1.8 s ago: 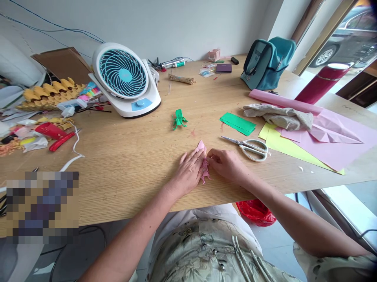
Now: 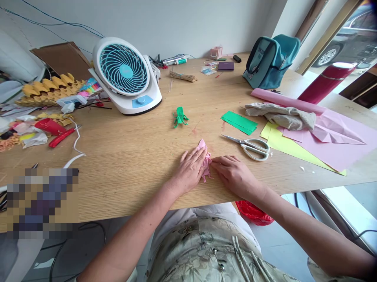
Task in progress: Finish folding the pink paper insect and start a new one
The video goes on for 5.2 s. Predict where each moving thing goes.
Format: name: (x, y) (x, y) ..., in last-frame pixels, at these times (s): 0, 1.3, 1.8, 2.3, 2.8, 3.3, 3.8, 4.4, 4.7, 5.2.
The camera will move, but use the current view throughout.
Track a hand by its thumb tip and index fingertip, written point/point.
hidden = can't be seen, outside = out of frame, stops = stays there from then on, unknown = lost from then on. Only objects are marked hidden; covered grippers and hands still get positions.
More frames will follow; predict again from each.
left hand: (205, 165)/(207, 151) (205, 166)/(208, 152) (205, 166)/(208, 151) (205, 166)/(208, 152) (205, 166)/(209, 151) (205, 166)/(208, 151) (203, 165)/(206, 147) (197, 164)/(195, 151) (195, 162)/(198, 155) (196, 164)/(201, 160)
right hand: (217, 169)/(210, 169) (210, 161)/(211, 163) (211, 161)/(211, 165) (211, 165)/(208, 168) (213, 168)/(211, 169) (221, 162)/(212, 160) (217, 157)/(208, 155) (220, 163)/(213, 157) (213, 161)/(210, 157) (213, 154)/(211, 149)

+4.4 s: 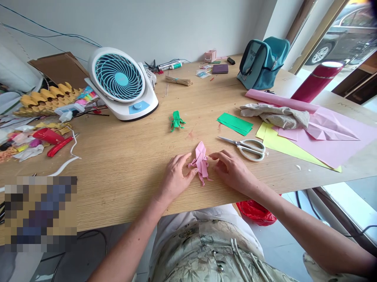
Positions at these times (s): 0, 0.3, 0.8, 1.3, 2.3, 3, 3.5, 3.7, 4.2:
pink paper insect: (201, 161) (202, 161) (203, 162) (203, 160) (204, 156) (205, 156) (204, 155) (204, 153) (205, 152)
left hand: (195, 167)/(192, 155) (192, 166)/(195, 158) (194, 167)/(198, 163) (193, 167)/(198, 163) (210, 175)/(203, 168) (209, 175)/(204, 174) (205, 171)/(204, 173) stops
right hand: (217, 166)/(209, 159) (210, 164)/(207, 160) (210, 157)/(208, 151) (205, 153)/(201, 144) (207, 152)/(202, 145) (209, 151)/(204, 147) (208, 152)/(205, 149) (206, 151)/(206, 149) (206, 152)/(209, 154)

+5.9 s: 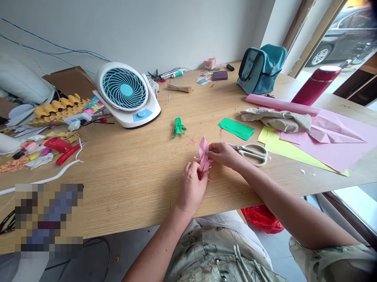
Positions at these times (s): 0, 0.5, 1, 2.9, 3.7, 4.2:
pink paper insect: (204, 156) (197, 136) (194, 122) (191, 124) (192, 125) (190, 121)
left hand: (205, 171)/(202, 175) (198, 144)/(193, 146) (194, 124)/(192, 125) (190, 121)/(193, 121) (190, 135)/(193, 126) (181, 120)/(186, 116)
right hand: (206, 154)/(208, 157) (200, 135)/(200, 136) (192, 120)/(194, 121) (194, 128)/(192, 126) (197, 130)/(190, 126) (203, 123)/(195, 119)

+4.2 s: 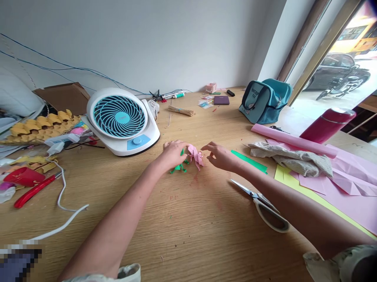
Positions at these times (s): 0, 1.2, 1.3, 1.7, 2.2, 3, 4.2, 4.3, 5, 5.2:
left hand: (184, 154)/(191, 147) (192, 176)/(194, 177) (194, 172)/(195, 172) (203, 166)/(196, 166) (195, 163)/(192, 166) (191, 168)/(195, 168) (197, 162)/(198, 157) (196, 162)/(199, 156) (197, 162)/(199, 156) (196, 162)/(201, 154)
right hand: (210, 157)/(201, 152) (215, 173)/(212, 176) (212, 163)/(205, 163) (197, 156)/(193, 156) (194, 159)/(193, 156) (195, 160)/(193, 157) (203, 165)/(202, 161) (204, 167)/(203, 164) (205, 163)/(205, 164) (205, 167)/(204, 168)

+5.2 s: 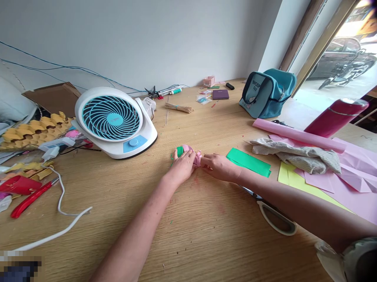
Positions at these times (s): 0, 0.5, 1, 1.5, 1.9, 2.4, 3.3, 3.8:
left hand: (196, 162)/(201, 154) (196, 163)/(198, 159) (196, 162)/(199, 159) (196, 163)/(197, 161) (195, 163)/(198, 161) (196, 163)/(199, 158) (191, 161)/(199, 158) (185, 158)/(192, 157)
right hand: (205, 167)/(204, 169) (206, 156)/(206, 157) (205, 164)/(200, 163) (204, 162)/(202, 163) (205, 160)/(202, 161) (205, 160)/(204, 162) (205, 160)/(209, 161) (210, 156)/(211, 159)

